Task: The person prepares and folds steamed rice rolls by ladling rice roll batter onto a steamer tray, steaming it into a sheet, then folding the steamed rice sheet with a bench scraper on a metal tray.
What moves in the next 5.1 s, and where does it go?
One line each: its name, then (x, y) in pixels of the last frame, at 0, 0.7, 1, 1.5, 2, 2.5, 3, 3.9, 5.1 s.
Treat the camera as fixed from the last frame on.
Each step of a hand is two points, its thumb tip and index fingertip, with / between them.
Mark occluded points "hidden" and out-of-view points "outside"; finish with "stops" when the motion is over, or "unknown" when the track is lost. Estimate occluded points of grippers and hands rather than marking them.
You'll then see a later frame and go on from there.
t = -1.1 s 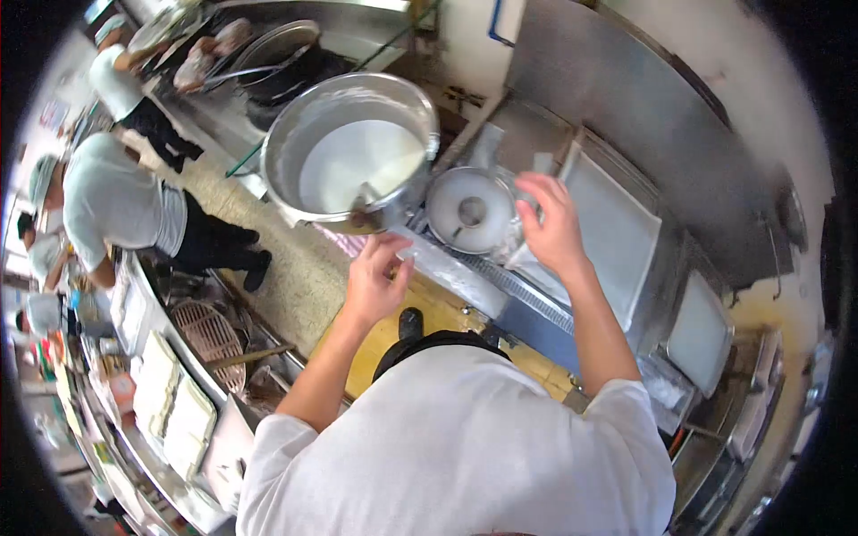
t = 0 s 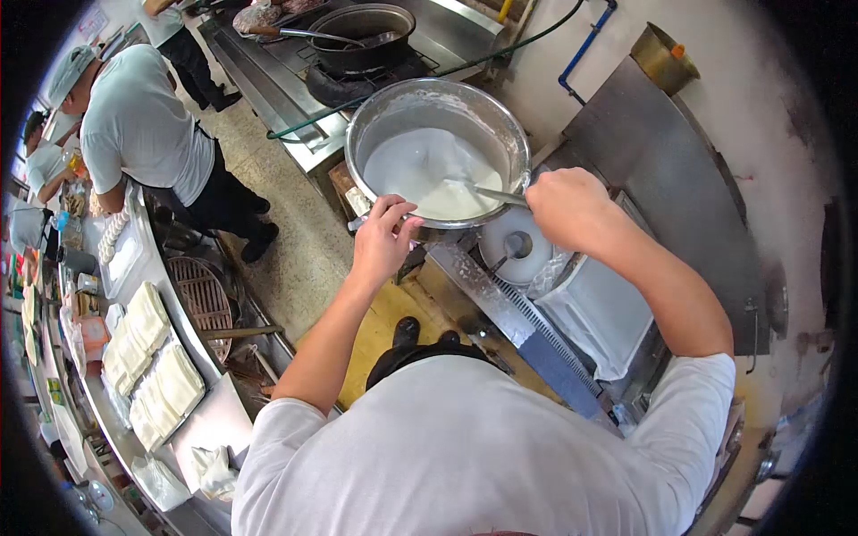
long metal ladle with wooden handle: (503, 196) (502, 179) (500, 199) (504, 186) (463, 183) (494, 201) (487, 188) (529, 185) (396, 90)
small metal cup scoop: (516, 245) (516, 245) (516, 245) (516, 245) (516, 245) (516, 245) (516, 245) (516, 245) (575, 146)
left hand: (419, 221)/(413, 210) (419, 220)/(412, 208) (419, 220)/(412, 207) (419, 221)/(411, 208) (418, 220)/(411, 209) (419, 220)/(412, 208) (417, 220)/(413, 206) (553, 194)/(571, 196) (395, 71)/(390, 60)
right hand: (547, 214)/(552, 216) (544, 201)/(543, 191) (532, 211)/(535, 207) (539, 213)/(543, 212) (502, 230)/(504, 226) (524, 204)/(543, 210) (526, 223)/(537, 241) (577, 257)/(567, 249) (565, 166)/(561, 167)

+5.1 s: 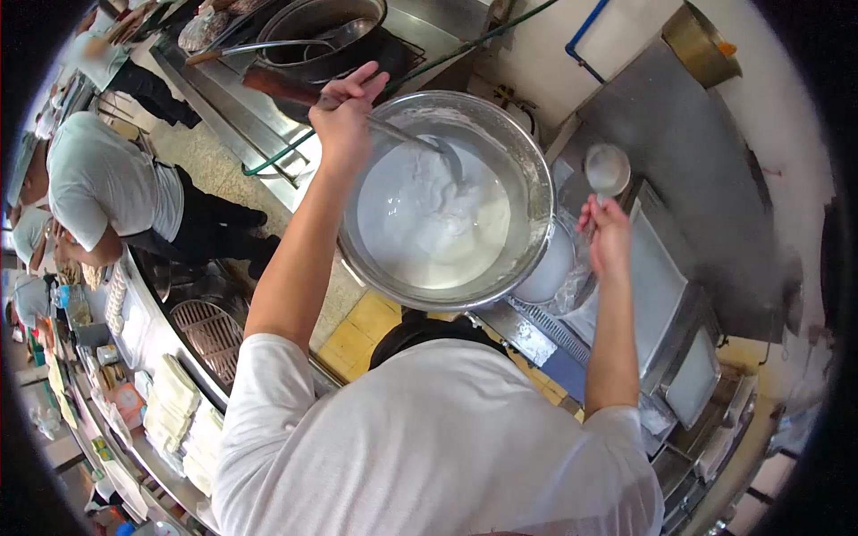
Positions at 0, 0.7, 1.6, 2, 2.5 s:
long metal ladle with wooden handle: (375, 123) (348, 245) (366, 256) (357, 240) (357, 240)
small metal cup scoop: (606, 172) (423, 152) (480, 188) (636, 256) (663, 306)
left hand: (369, 103)/(358, 92) (351, 226)/(353, 229) (361, 244)/(350, 226) (328, 279)/(326, 265) (501, 338)/(498, 333)
right hand: (594, 200)/(589, 200) (448, 170)/(447, 167) (516, 212)/(516, 220) (652, 285)/(650, 292) (659, 321)/(656, 327)

